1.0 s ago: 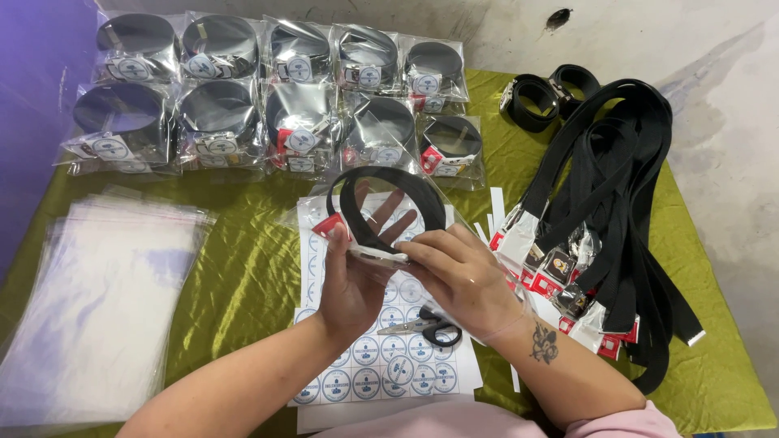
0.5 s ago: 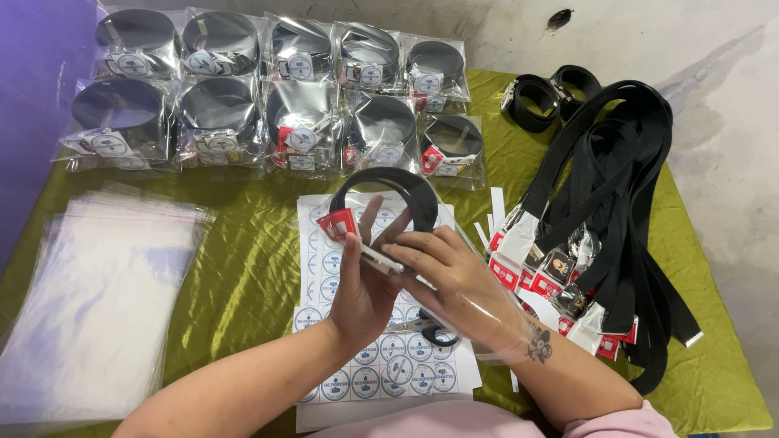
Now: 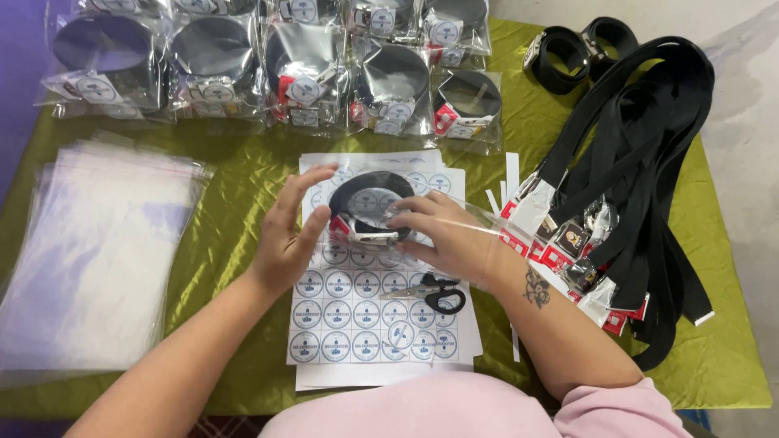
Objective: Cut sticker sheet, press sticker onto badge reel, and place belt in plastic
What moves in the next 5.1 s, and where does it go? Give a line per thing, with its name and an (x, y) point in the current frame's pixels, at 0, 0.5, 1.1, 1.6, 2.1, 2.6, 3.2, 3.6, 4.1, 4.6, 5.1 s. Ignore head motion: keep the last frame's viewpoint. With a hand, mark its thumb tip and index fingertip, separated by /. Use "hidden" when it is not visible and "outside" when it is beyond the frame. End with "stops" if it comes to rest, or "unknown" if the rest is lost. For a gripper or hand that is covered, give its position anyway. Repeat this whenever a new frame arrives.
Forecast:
coiled black belt with red tag: (371, 211) (358, 185) (360, 170) (360, 170) (360, 170) (360, 170) (360, 170) (360, 170) (360, 170) (352, 173) (354, 185)
clear plastic bag: (411, 219) (395, 179) (396, 170) (396, 170) (396, 170) (396, 170) (396, 170) (396, 170) (396, 170) (387, 168) (391, 186)
black-handled scissors: (427, 292) (427, 292) (427, 292) (442, 253) (445, 265) (448, 255) (421, 292) stops
round blue-and-white sticker: (400, 335) (400, 335) (400, 335) (380, 287) (376, 296) (372, 254) (416, 282) (413, 279) (509, 240) (449, 173) (397, 225)
cut sheet of round stickers: (363, 316) (363, 316) (363, 316) (363, 316) (380, 331) (385, 296) stops
left hand: (325, 214)/(327, 171) (346, 232)/(344, 183) (399, 335)/(384, 274) (385, 292)/(385, 264) (381, 293)/(381, 277) (366, 242)/(369, 226) (400, 286)/(406, 267) (395, 265)/(398, 265) (381, 243)/(378, 214) (339, 228)/(322, 165) (346, 241)/(337, 178)
right hand: (396, 244)/(391, 222) (500, 157)/(484, 149) (469, 263)/(456, 249) (459, 264)/(459, 246) (458, 268)/(458, 249) (460, 257)/(459, 238) (430, 277)/(428, 278) (424, 280)/(424, 288) (520, 241)/(521, 228) (465, 177)/(459, 167) (399, 219)/(392, 211)

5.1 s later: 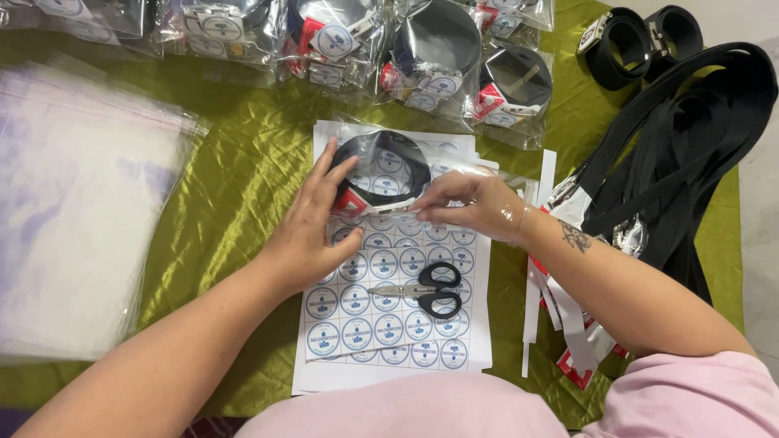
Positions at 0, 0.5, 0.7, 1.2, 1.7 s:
coiled black belt with red tag: (380, 173) (378, 178) (378, 178) (380, 175) (391, 190)
left hand: (359, 235)/(358, 160) (356, 236)/(358, 164) (355, 236)/(359, 165) (355, 236)/(362, 165) (389, 235)/(361, 156)
right hand: (421, 215)/(413, 205) (433, 218)/(428, 211) (441, 216)/(412, 229) (425, 224)/(387, 226) (564, 178)/(563, 133)

